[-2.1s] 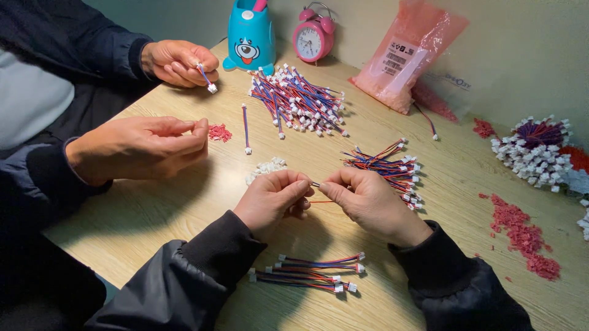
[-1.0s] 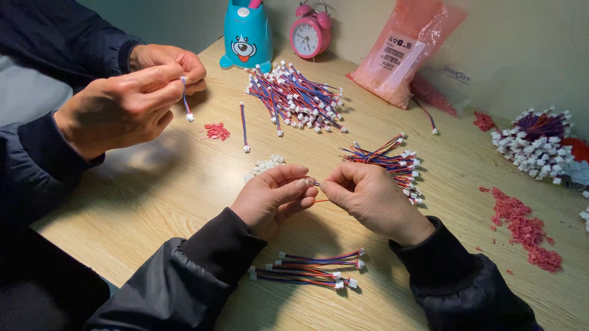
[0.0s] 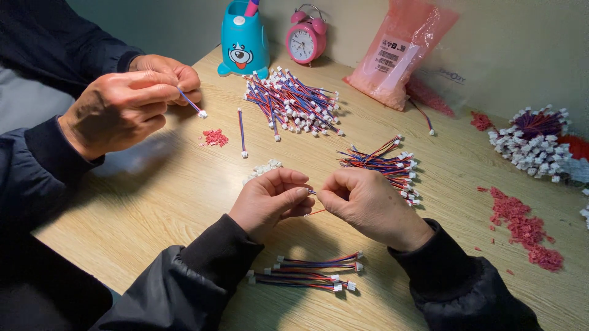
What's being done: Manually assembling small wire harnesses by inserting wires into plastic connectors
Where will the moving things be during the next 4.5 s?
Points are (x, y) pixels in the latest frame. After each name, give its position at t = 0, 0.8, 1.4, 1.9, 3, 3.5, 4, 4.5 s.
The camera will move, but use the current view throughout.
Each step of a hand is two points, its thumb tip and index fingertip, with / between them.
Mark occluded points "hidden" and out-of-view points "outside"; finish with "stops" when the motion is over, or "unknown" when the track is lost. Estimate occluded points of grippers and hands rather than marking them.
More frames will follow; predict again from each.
three-wire harness: (316, 193) (318, 185) (315, 186) (312, 181) (315, 186) stops
small white plastic connector: (308, 190) (308, 183) (308, 184) (303, 180) (305, 183) stops
left hand: (308, 192)/(307, 181) (305, 184)/(305, 174) (307, 184)/(308, 178) (300, 178)/(302, 176) (302, 181)/(306, 176) (302, 183)/(305, 175) (306, 187)/(308, 179) (306, 185)/(309, 180)
right hand: (321, 197)/(324, 201) (321, 192)/(321, 195) (318, 189)/(314, 189) (314, 184)/(313, 185) (316, 182)/(324, 190) (314, 184)/(323, 190) (319, 191)/(320, 195) (316, 190)/(314, 193)

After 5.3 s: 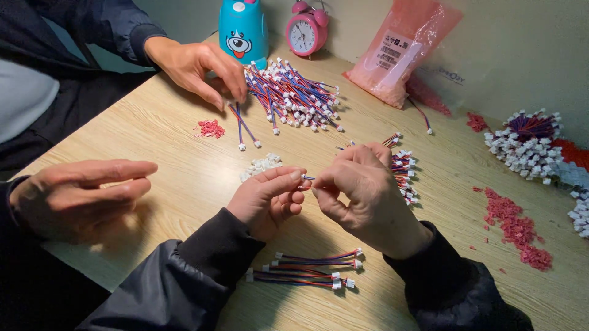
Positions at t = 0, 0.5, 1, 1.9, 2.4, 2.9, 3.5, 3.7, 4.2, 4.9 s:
bunch of finished wire harnesses: (306, 269) (306, 269) (306, 269) (310, 286) (145, 215) (136, 205) stops
three-wire harness: hidden hidden hidden (387, 148) (387, 148) (380, 146) (441, 187) (412, 199) (351, 200) (359, 214)
left hand: (300, 173)/(304, 172) (300, 173)/(304, 174) (302, 176)/(305, 175) (293, 280)/(302, 273) (128, 201)/(146, 204) (153, 239)/(204, 217) (395, 197)/(396, 157) (381, 191)/(378, 193) (313, 201)/(315, 202) (340, 213)/(344, 214)
right hand: (313, 186)/(318, 191) (321, 174)/(324, 185) (317, 177)/(317, 184) (362, 237)/(362, 228) (413, 149)/(399, 140) (405, 143)/(395, 143) (403, 186)/(396, 142) (388, 196)/(380, 155) (391, 192)/(389, 161) (367, 207)/(366, 172)

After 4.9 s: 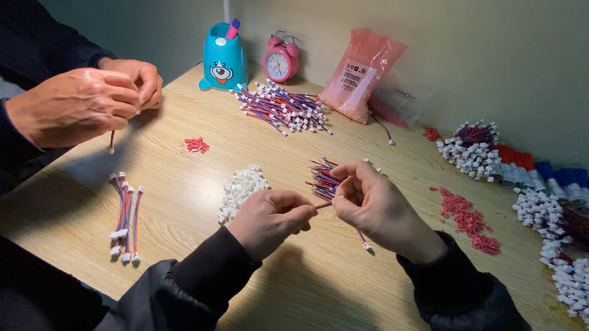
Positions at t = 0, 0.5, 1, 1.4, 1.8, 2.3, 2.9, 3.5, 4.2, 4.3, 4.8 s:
three-wire harness: (324, 205) (307, 206) (294, 206) (296, 199) (296, 197) (292, 198) (272, 230) (289, 194) (298, 191) (294, 195) (293, 201)
left hand: (312, 211)/(316, 212) (292, 210)/(294, 213) (291, 209)/(294, 210) (289, 205)/(289, 199) (288, 199)/(288, 199) (285, 198)/(286, 198) (269, 231)/(269, 235) (272, 194)/(268, 183) (279, 185)/(277, 189) (280, 190)/(281, 193) (283, 193)/(288, 199)
right hand: (335, 204)/(332, 175) (329, 195)/(325, 182) (298, 206)/(301, 212) (308, 202)/(306, 205) (304, 198)/(302, 203) (298, 203)/(299, 203) (279, 232)/(280, 239) (296, 199)/(296, 203) (304, 197)/(303, 199) (301, 199)/(300, 203) (294, 205)/(298, 210)

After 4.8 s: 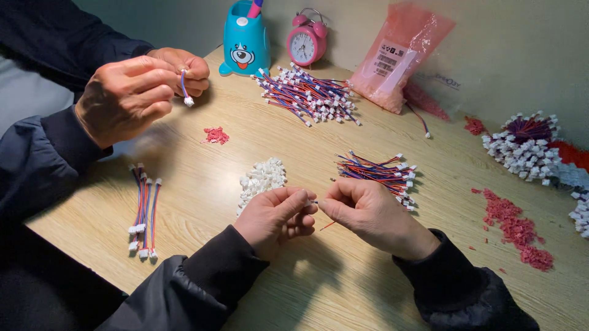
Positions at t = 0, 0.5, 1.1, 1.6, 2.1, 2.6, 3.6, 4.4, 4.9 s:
three-wire harness: (320, 204) (323, 203) (323, 205) (324, 208) (321, 205) (317, 197) (321, 197) (310, 270) (310, 270)
left hand: (308, 192)/(313, 198) (310, 199)/(315, 197) (310, 201)/(318, 201) (313, 204)/(318, 203) (315, 204)/(317, 202) (304, 190)/(306, 183) (303, 191)/(306, 181) (264, 234)/(273, 230) (310, 254)/(321, 249)
right hand: (320, 206)/(324, 212) (323, 204)/(327, 211) (327, 209)/(330, 213) (328, 209)/(332, 217) (322, 208)/(324, 214) (319, 207)/(319, 206) (319, 198)/(325, 203) (382, 154)/(378, 152) (389, 253)/(411, 253)

